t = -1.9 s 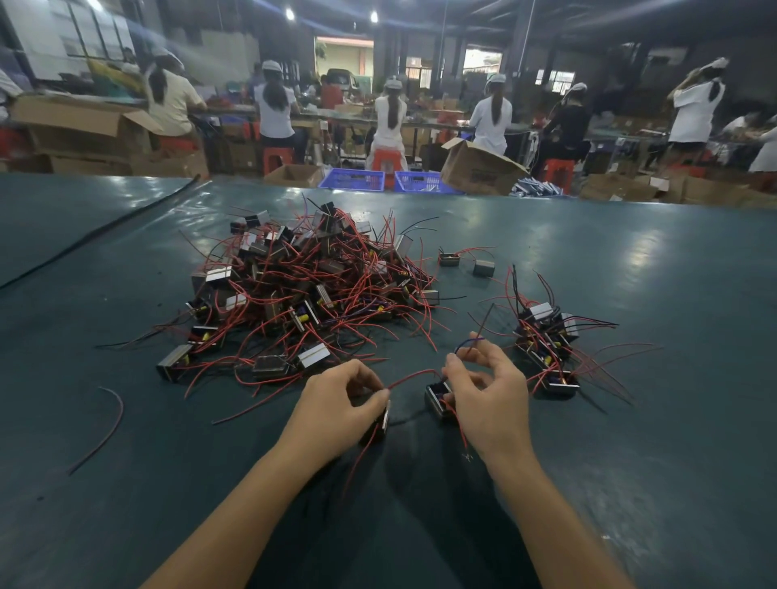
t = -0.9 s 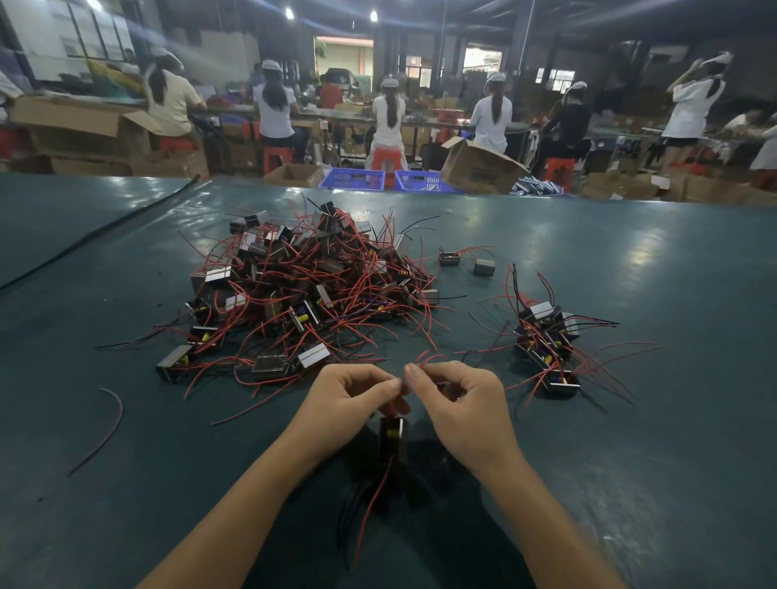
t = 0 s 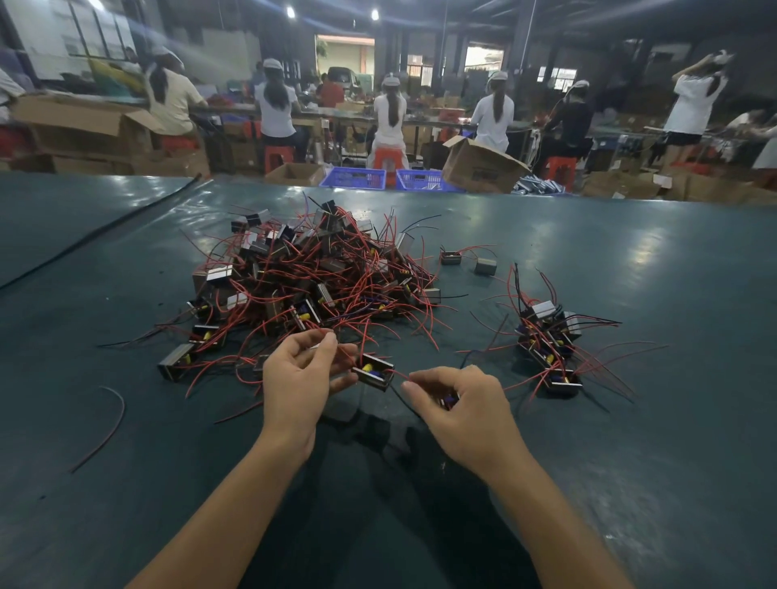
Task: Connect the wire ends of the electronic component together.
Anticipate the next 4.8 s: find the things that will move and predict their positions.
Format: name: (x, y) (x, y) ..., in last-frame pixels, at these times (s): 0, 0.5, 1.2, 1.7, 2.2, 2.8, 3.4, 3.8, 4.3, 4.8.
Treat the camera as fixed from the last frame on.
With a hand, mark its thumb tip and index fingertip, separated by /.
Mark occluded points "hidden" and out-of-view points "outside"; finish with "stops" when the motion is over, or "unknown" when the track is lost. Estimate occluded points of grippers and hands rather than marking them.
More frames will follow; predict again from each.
small black module with red and black wires: (374, 372) (376, 395) (370, 411) (367, 421) (372, 425) (373, 425) (373, 426) (374, 426) (373, 425) (359, 392)
left hand: (329, 336)/(332, 336) (386, 383)/(410, 347) (374, 375)/(377, 366) (375, 378)/(393, 376) (381, 376)/(392, 366) (378, 376)/(394, 365) (378, 375)/(394, 366) (379, 376)/(395, 365) (375, 377)/(393, 368) (374, 377)/(385, 368)
right hand: (404, 384)/(404, 379) (404, 387)/(403, 400) (489, 340)/(475, 362) (433, 364)/(447, 376) (470, 387)/(448, 385) (442, 381)/(434, 380) (445, 363)/(445, 374) (448, 359)/(448, 370) (455, 350)/(454, 358) (462, 361)/(462, 370)

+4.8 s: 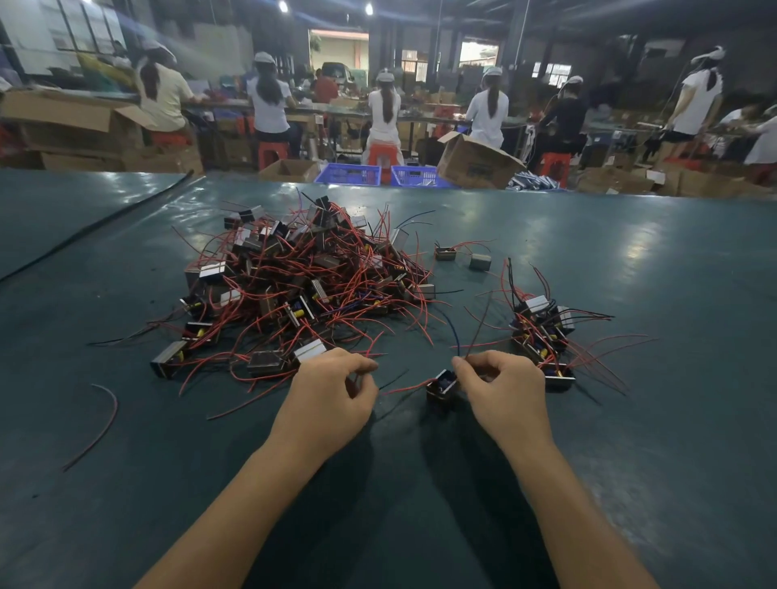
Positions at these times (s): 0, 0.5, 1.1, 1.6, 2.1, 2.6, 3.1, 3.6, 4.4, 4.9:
small black module with red and black wires: (353, 387) (356, 390) (350, 405) (347, 413) (350, 411) (370, 416) (373, 406) (371, 432) (365, 425) (374, 420)
small black module with red, black and blue wires: (443, 386) (439, 388) (431, 374) (423, 390) (442, 375) (434, 412) (429, 423) (417, 421) stops
left hand: (368, 372)/(379, 363) (376, 376)/(369, 381) (342, 354)/(347, 319) (362, 347)/(369, 341) (361, 344)/(366, 335) (381, 348)/(385, 347) (385, 352)/(383, 359) (396, 355)/(395, 351) (401, 363)/(390, 368) (383, 345)/(397, 354)
right hand: (456, 355)/(456, 365) (452, 346)/(483, 361) (384, 401)/(367, 385) (417, 377)/(400, 370) (428, 398)/(409, 391) (416, 370)/(421, 366) (419, 364)/(421, 357) (403, 376)/(392, 357) (403, 377)/(398, 371) (412, 365)/(409, 360)

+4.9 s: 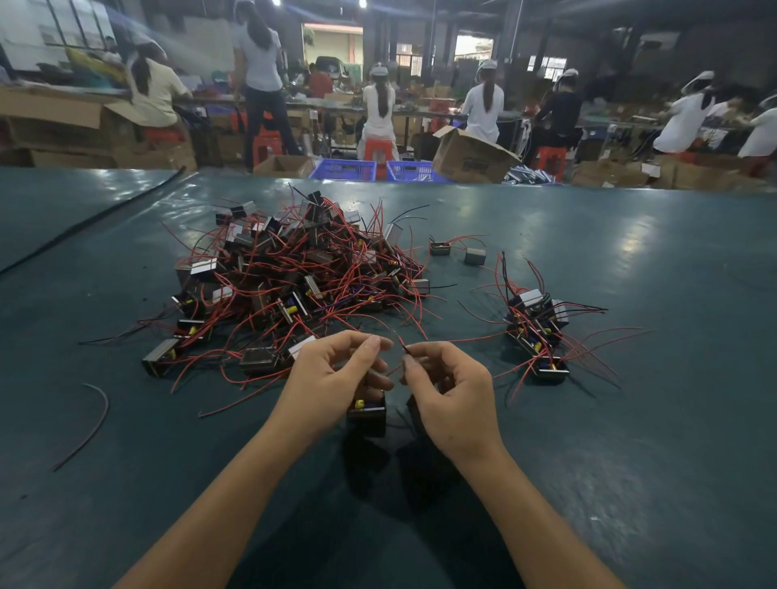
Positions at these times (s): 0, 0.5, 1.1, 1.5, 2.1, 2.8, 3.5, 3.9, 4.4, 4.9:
small black module with red and black wires: (367, 415) (368, 413) (356, 415) (387, 431) (390, 431) (403, 430) (415, 428) hidden hidden hidden
small black module with red, black and blue wires: (415, 413) (410, 416) (375, 422) hidden hidden hidden hidden hidden hidden hidden
left hand: (375, 340)/(389, 349) (390, 352)/(396, 338) (390, 350)/(387, 350) (380, 341)/(382, 352) (391, 359)/(395, 349) (380, 347)/(382, 369) (390, 365)/(391, 364) (390, 350)/(384, 376) (402, 369)/(396, 359) (386, 352)/(383, 380)
right hand: (405, 359)/(402, 354) (399, 359)/(395, 352) (378, 371)/(372, 360) (389, 362)/(372, 360) (393, 366)/(370, 364) (386, 367)/(383, 367) (395, 367)/(386, 383) (391, 367)/(391, 375) (402, 360)/(396, 377) (393, 367)/(394, 377)

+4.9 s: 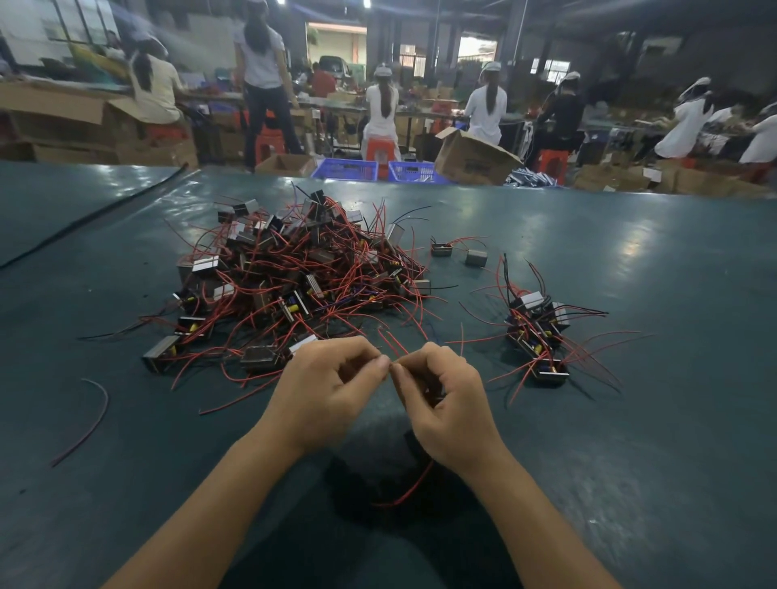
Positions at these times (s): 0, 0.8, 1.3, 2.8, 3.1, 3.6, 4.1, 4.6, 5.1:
small black module with red and black wires: hidden hidden hidden hidden hidden (404, 413) (400, 415) (392, 405) (380, 409)
small black module with red, black and blue wires: hidden hidden hidden hidden hidden hidden (416, 421) (420, 406) (433, 415)
left hand: (387, 352)/(383, 381) (384, 362)/(378, 376) (400, 364)/(398, 361) (388, 356)/(386, 373) (399, 349)/(401, 361) (371, 327)/(377, 357) (389, 347)/(400, 366) (357, 341)/(367, 342) (343, 316)/(373, 325)
right hand: (394, 367)/(394, 378) (395, 367)/(395, 379) (407, 357)/(404, 371) (401, 360)/(403, 371) (410, 356)/(409, 365) (399, 361)/(399, 362) (395, 365)/(399, 362) (439, 335)/(421, 358) (420, 344)/(412, 351)

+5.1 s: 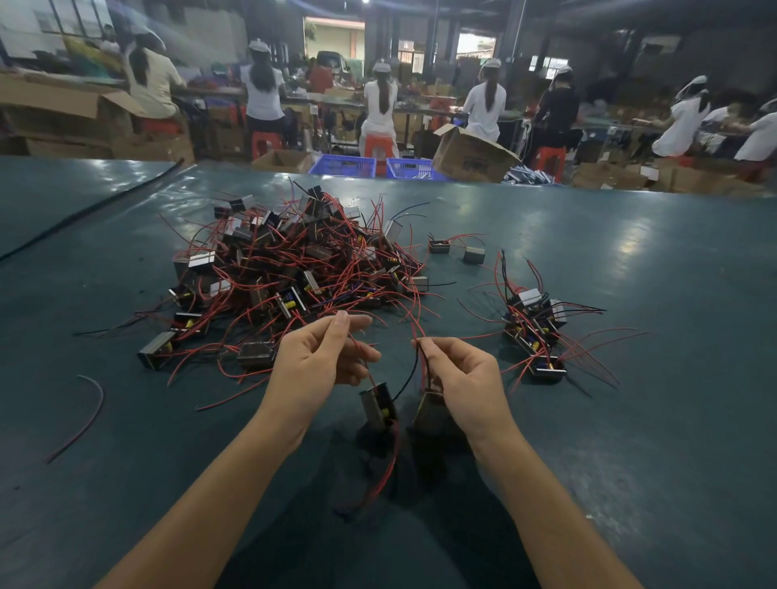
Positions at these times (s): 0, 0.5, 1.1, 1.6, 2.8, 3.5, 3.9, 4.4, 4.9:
small black module with red and black wires: (378, 406) (355, 407) (363, 418) (367, 416) (393, 418) stops
small black module with red, black and blue wires: (431, 412) (444, 423) (438, 429) (414, 417) (432, 425) stops
left hand: (341, 312)/(371, 321) (347, 311)/(367, 313) (404, 343)/(403, 348) (408, 349)/(404, 351) (399, 357)/(398, 352) (411, 371)/(408, 366) (402, 359)/(408, 357) (404, 376)/(409, 355) (403, 367)/(389, 367)
right hand: (418, 340)/(410, 348) (416, 364)/(404, 353) (410, 357)/(403, 361) (401, 352)/(394, 355) (405, 359)/(392, 374) (412, 367)/(407, 394) (407, 360)/(400, 386) (405, 356)/(398, 381) (399, 360)/(396, 388)

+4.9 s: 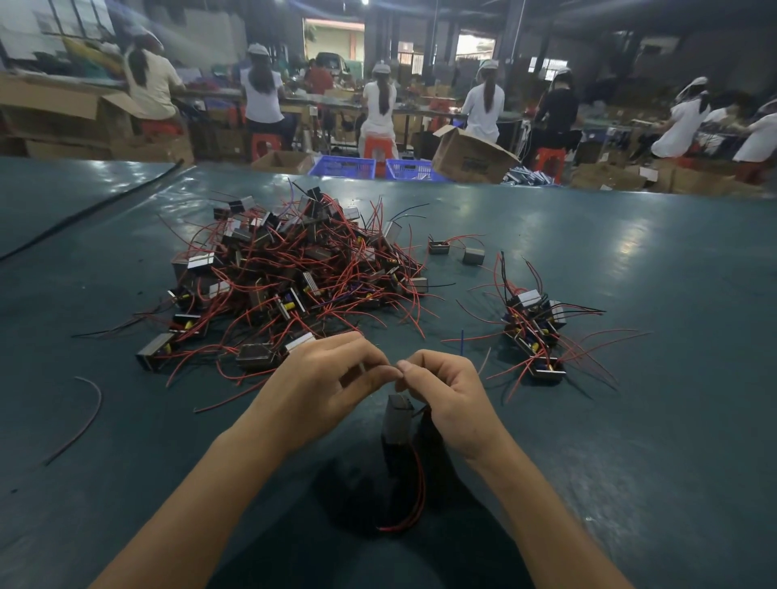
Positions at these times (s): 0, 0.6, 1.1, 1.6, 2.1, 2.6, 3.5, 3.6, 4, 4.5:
left hand: (402, 370)/(387, 369) (393, 340)/(392, 346) (384, 341)/(386, 377) (409, 374)/(400, 334) (390, 351)/(380, 373) (402, 363)/(403, 351) (397, 369)/(405, 356) (393, 364)/(396, 363) (389, 348)/(391, 374) (392, 358)/(384, 360)
right hand: (397, 362)/(394, 390) (396, 356)/(388, 380) (391, 362)/(387, 378) (406, 354)/(402, 382) (388, 368)/(388, 386) (402, 357)/(393, 379) (407, 356)/(401, 380) (401, 359)/(398, 385) (399, 356)/(397, 370) (399, 357)/(394, 375)

